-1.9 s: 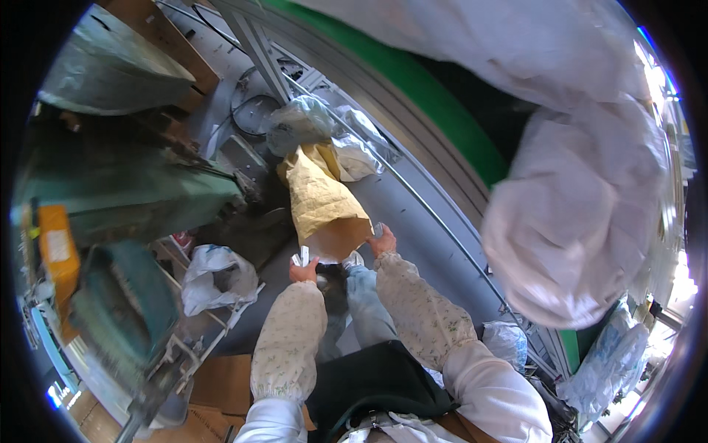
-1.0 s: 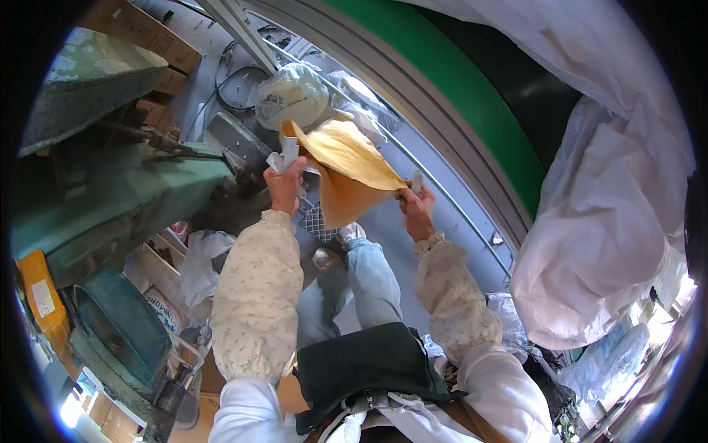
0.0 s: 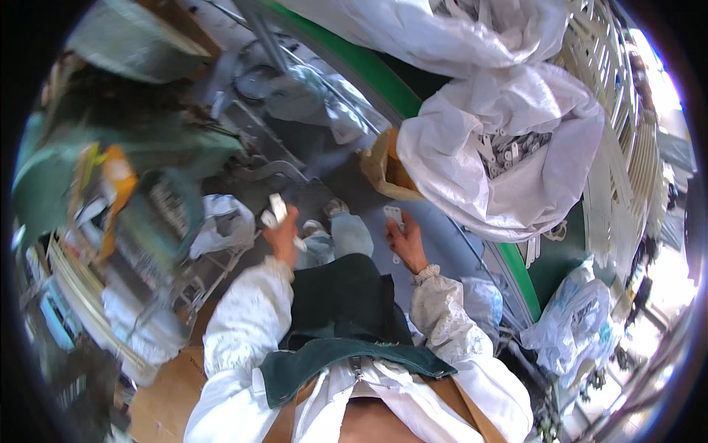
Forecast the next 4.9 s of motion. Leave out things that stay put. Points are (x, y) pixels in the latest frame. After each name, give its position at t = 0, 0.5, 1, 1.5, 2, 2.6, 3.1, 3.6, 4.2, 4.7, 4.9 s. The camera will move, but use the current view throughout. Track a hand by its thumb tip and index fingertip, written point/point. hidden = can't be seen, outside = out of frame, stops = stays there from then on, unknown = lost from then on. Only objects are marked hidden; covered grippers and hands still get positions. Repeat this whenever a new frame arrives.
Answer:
bunch of white metal brackets: (275, 213) (170, 345) (152, 336) (175, 341) (179, 354) (176, 346) (162, 350) (168, 335) (163, 346) (211, 363) (216, 340)
flat white metal strip: (394, 219) (158, 324) (156, 321) (154, 317) (154, 317) (154, 317) (154, 317) (155, 324) (156, 329) hidden hidden
left hand: (294, 208)/(288, 210) (165, 328)/(171, 324) (145, 316)/(146, 320) (167, 341)/(170, 327) (170, 353)/(173, 340) (173, 345)/(172, 331) (157, 349)/(163, 339) (158, 329)/(172, 320) (152, 340)/(166, 333) (205, 352)/(211, 342) (209, 341)/(206, 318)
right hand: (389, 221)/(389, 217) (160, 314)/(160, 303) (142, 311)/(150, 315) (163, 197)/(154, 194) (151, 205)/(146, 197) (146, 241)/(144, 229) (147, 310)/(151, 290) (163, 320)/(179, 316) (166, 325)/(182, 319) outside/(413, 6) (440, 56)/(455, 47)

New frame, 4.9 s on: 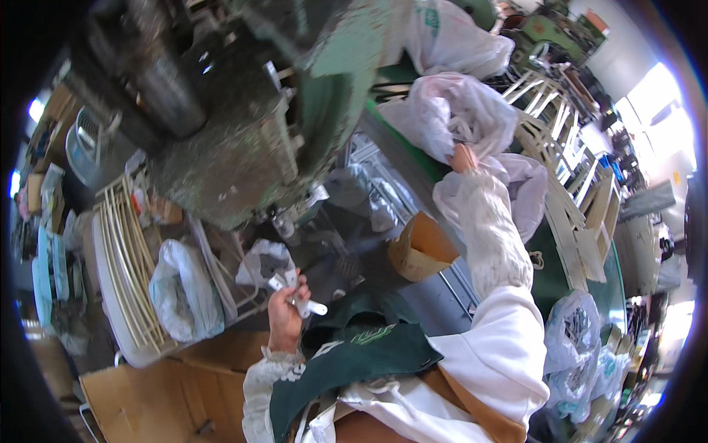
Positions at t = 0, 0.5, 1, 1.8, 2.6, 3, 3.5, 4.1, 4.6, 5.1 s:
bunch of white metal brackets: (294, 293) (286, 276) (264, 254) (284, 272) (269, 263) (267, 243) (264, 258) (286, 285) (286, 278) (300, 292)
left hand: (290, 291)/(295, 274) (279, 267)/(285, 256) (268, 245)/(273, 238) (279, 265)/(282, 254) (268, 259)/(274, 251) (273, 237)/(281, 232) (274, 245)/(281, 250) (277, 274)/(285, 258) (272, 260)/(285, 249) (283, 277)/(303, 267)
right hand: (448, 156)/(455, 151) (284, 227)/(288, 232) (293, 239)/(302, 243) (277, 202)/(276, 195) (274, 218)/(278, 211) (291, 232)/(297, 230) (298, 237)/(309, 246) (447, 132)/(451, 131) (284, 222)/(292, 233) (293, 185)/(289, 179)

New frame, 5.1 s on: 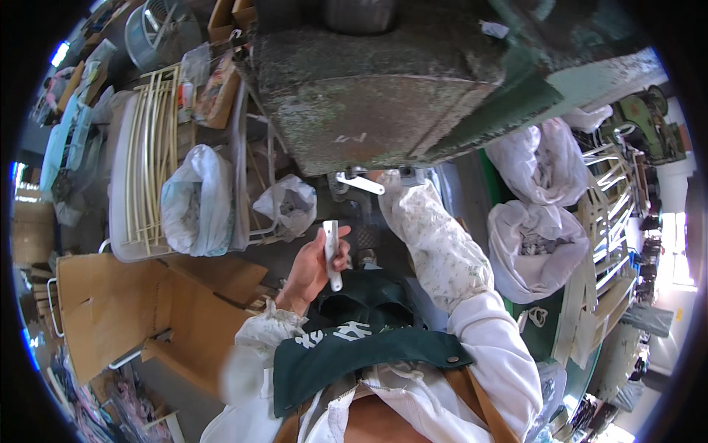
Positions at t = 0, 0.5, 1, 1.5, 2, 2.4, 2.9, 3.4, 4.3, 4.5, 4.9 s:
bunch of white metal brackets: (332, 253) (330, 246) (354, 309) (318, 229) (318, 204) (312, 204) (323, 186) (311, 194) (339, 215) (309, 218) (316, 216)
flat white metal strip: hidden hidden hidden hidden hidden hidden hidden hidden hidden (387, 181) (348, 183)
left hand: (322, 230)/(346, 228) (335, 238)/(337, 228) (353, 315)/(356, 306) (322, 233)/(327, 226) (326, 208)/(330, 207) (317, 204)/(321, 207) (332, 187)/(336, 191) (324, 191)/(327, 197) (324, 207)/(337, 197) (300, 210)/(311, 198) (312, 208)/(326, 197)
right hand: (363, 137)/(361, 130) (366, 155)/(363, 148) (354, 153)/(354, 145) (358, 158)/(360, 148) (357, 155)/(359, 145) (350, 170)/(350, 159) (354, 183)/(358, 181) (358, 198)/(361, 208) (540, 174)/(536, 173) (401, 175)/(391, 164) (352, 185)/(343, 182)

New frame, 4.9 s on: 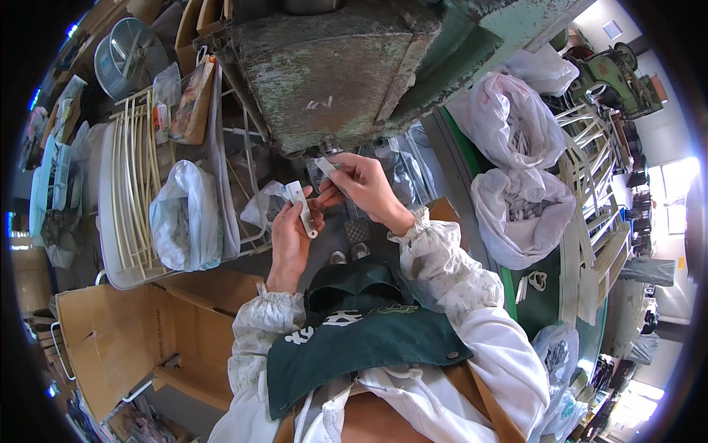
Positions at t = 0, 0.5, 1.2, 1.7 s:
bunch of white metal brackets: (302, 208) (301, 204) (294, 193) (298, 194)
right hand: (332, 171)/(323, 171) (327, 131)/(328, 129) (328, 148)/(327, 146) (318, 159)/(319, 162)

